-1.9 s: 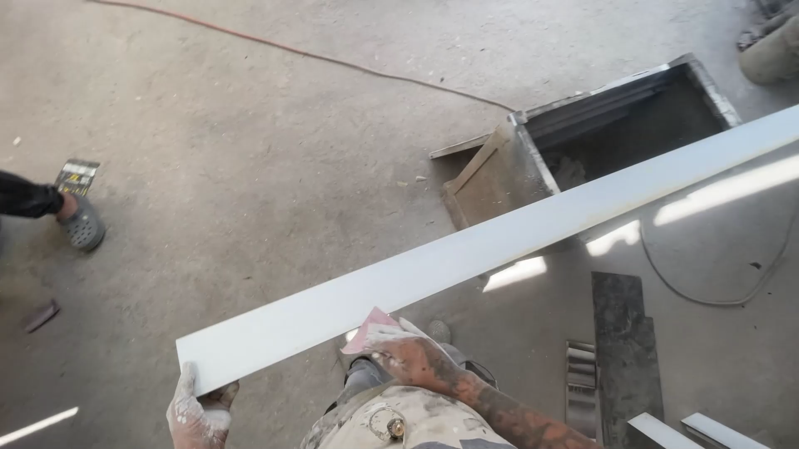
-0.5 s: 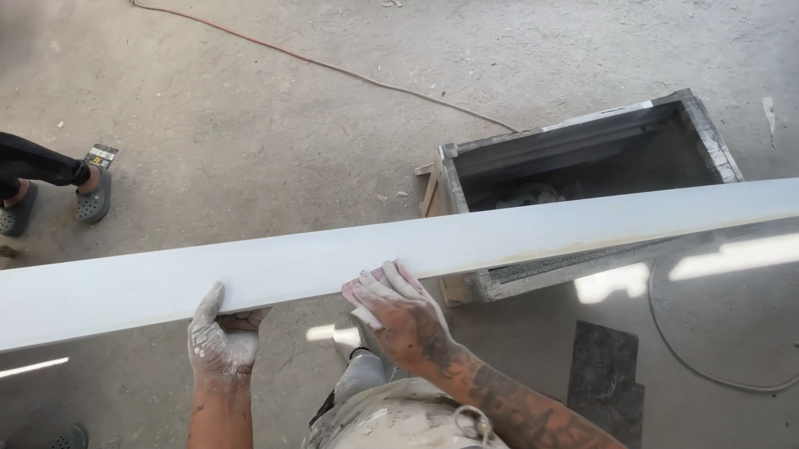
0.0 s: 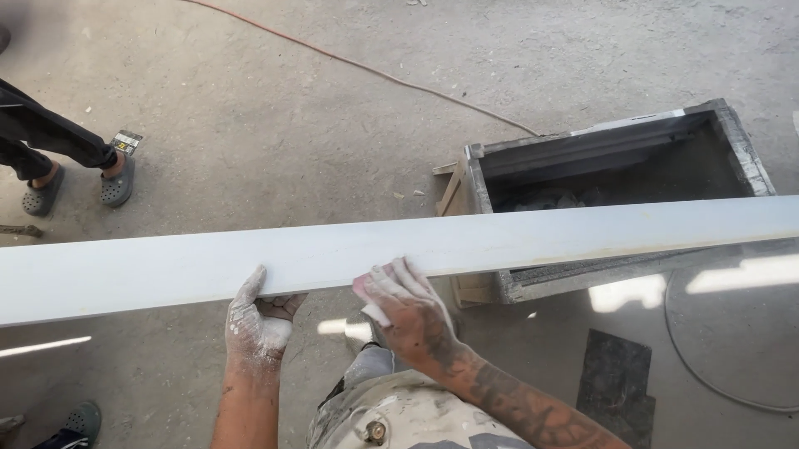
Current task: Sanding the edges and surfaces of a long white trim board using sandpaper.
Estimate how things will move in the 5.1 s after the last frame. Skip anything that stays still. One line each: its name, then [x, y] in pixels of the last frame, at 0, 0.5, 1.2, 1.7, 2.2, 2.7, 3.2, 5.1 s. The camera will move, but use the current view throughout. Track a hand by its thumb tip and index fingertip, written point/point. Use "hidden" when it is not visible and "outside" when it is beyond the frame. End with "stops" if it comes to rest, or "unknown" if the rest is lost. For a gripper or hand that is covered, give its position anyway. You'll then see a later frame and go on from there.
long white trim board: [549, 236] [541, 233] [536, 237] [536, 241] [546, 246] [523, 257] [478, 249] [552, 239]
pink folded sandpaper: [381, 284] [381, 281] [485, 269] [461, 276] [369, 284] [367, 278] [491, 249] [384, 242]
left hand: [263, 270]/[264, 262] [254, 265]/[264, 262] [264, 273]/[267, 267] [266, 281]/[270, 274] [277, 294]/[279, 287] [279, 300]/[285, 293] [257, 310]/[266, 304] [215, 271]/[232, 264]
right hand: [366, 306]/[361, 280] [368, 300]/[359, 283] [471, 284]/[459, 265] [447, 293]/[436, 272] [364, 307]/[350, 283] [378, 293]/[352, 276] [363, 276]/[340, 251] [391, 260]/[387, 247]

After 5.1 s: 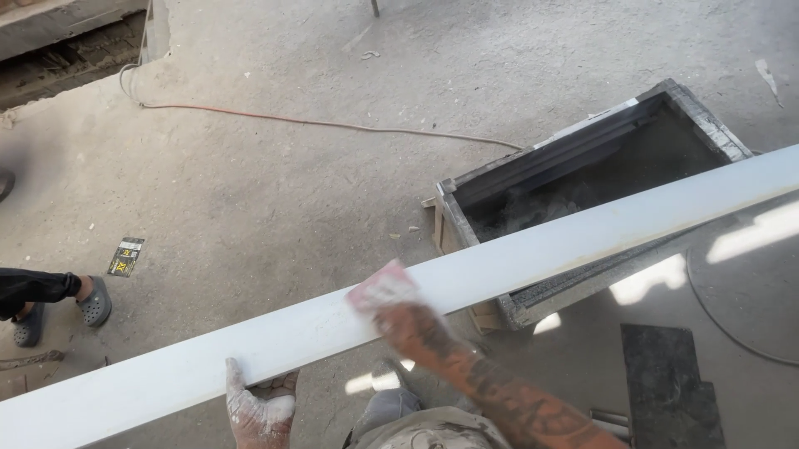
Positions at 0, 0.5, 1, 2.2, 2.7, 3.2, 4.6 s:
long white trim board: [543, 251] [550, 259] [560, 259] stops
pink folded sandpaper: [382, 291] [402, 316] [426, 312] [540, 271] [531, 281] [499, 292] [474, 290]
left hand: [225, 358]/[241, 345] [231, 367]/[249, 356] [221, 379]/[241, 368] [205, 398]/[226, 399] [205, 397]/[214, 400] [202, 389]/[213, 389] [219, 408]/[231, 396]
right hand: [392, 307]/[385, 294] [416, 326]/[397, 326] [443, 318]/[420, 320] [537, 296]/[525, 282] [531, 302]/[518, 290] [502, 314]/[492, 307] [464, 309]/[458, 327]

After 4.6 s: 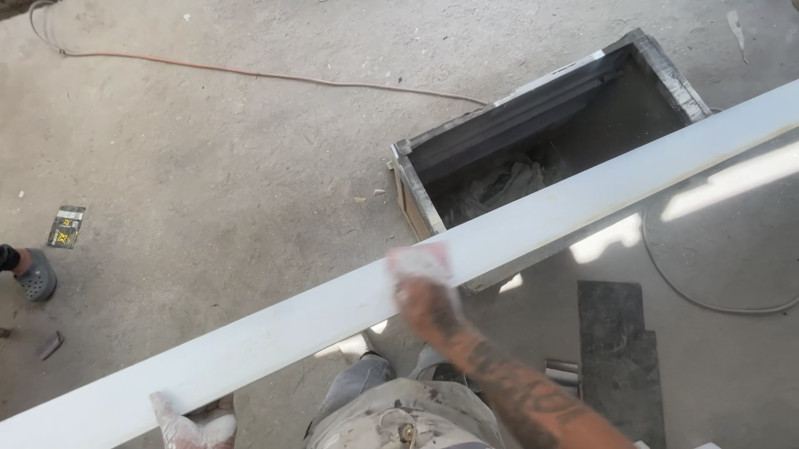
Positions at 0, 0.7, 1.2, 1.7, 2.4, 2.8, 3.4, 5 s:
long white trim board: [509, 233] [509, 235] [504, 233] [488, 233] [484, 235] [499, 227] [580, 229] [522, 220]
pink folded sandpaper: [419, 263] [426, 262] [336, 292] [316, 324] [290, 339] [417, 336] [570, 375] [626, 203]
left hand: [151, 394]/[169, 378] [147, 402]/[162, 382] [124, 397]/[131, 377] [140, 371]/[157, 352] [188, 358]/[206, 348] [231, 352]/[247, 359] [563, 351]/[576, 353] [643, 202]/[644, 187]
right hand: [409, 283]/[403, 301] [429, 274]/[407, 263] [343, 321]/[328, 309] [313, 329]/[306, 332] [304, 346]/[300, 337] [418, 337]/[439, 308] [579, 354]/[553, 349] [689, 170]/[672, 147]

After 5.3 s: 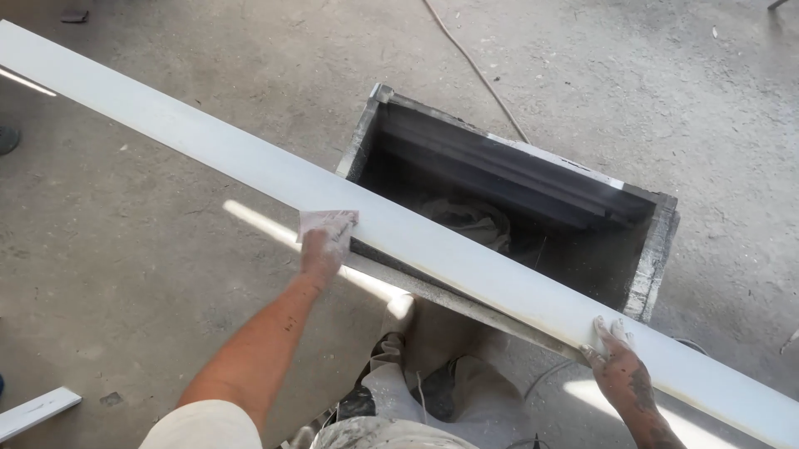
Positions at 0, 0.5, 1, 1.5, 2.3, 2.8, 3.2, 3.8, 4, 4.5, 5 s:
pink folded sandpaper: [327, 227] [352, 239] [389, 263] [394, 273] [390, 257] [443, 282] [487, 292] [515, 295] [372, 229] [418, 236] [472, 258]
left hand: [357, 239]/[369, 230] [379, 257]/[392, 250] [414, 277]/[425, 265] [406, 277]/[422, 278] [415, 260]/[424, 271] [458, 290]/[470, 282] [486, 312]/[499, 305] [509, 314]/[524, 311] [397, 232]/[403, 222] [435, 241]/[448, 229] [477, 267]/[500, 253]

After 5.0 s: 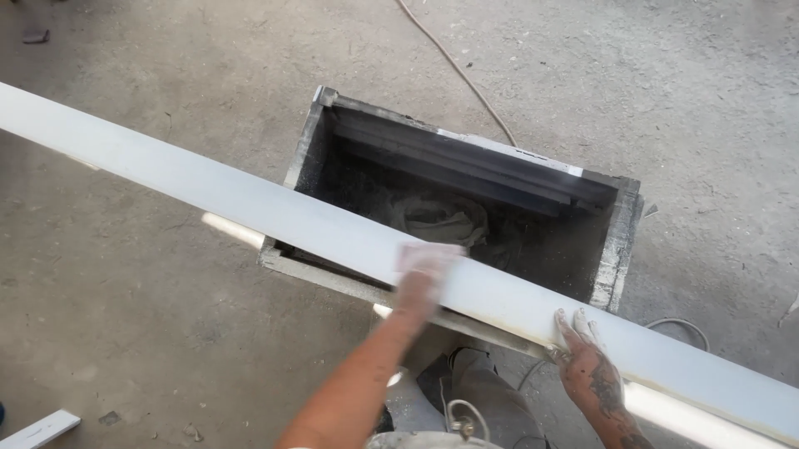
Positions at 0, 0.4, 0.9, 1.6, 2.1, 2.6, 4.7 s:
pink folded sandpaper: [428, 259] [497, 284] [449, 281] [440, 305] [497, 328] [495, 307] [508, 316]
left hand: [434, 269]/[457, 252] [494, 298]/[508, 291] [450, 287]/[462, 303] [445, 319]/[469, 306] [511, 339]/[516, 328] [504, 308]/[513, 304] [517, 313]/[523, 312]
right hand: [558, 351]/[558, 310] [542, 342]/[554, 308] [544, 346]/[552, 310] [549, 348]/[552, 313] [528, 330]/[552, 318] [651, 394]/[646, 364] [622, 352]/[631, 321]

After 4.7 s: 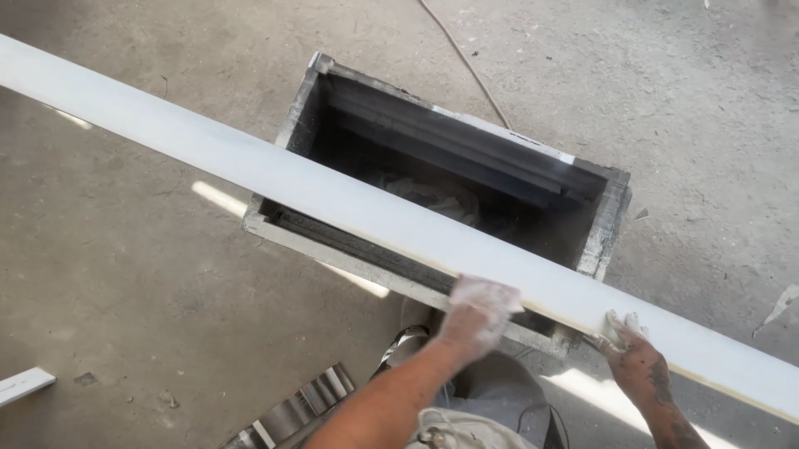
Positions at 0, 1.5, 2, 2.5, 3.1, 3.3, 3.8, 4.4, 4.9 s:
pink folded sandpaper: [486, 296] [301, 211] [302, 216] [348, 249] [471, 280] [287, 212] [436, 256] [442, 231] [484, 250]
left hand: [496, 293]/[502, 292] [327, 222]/[328, 213] [331, 230]/[341, 229] [348, 257]/[369, 251] [477, 298]/[477, 292] [313, 218]/[321, 216] [447, 269]/[470, 269] [442, 248]/[460, 240] [484, 262]/[498, 251]

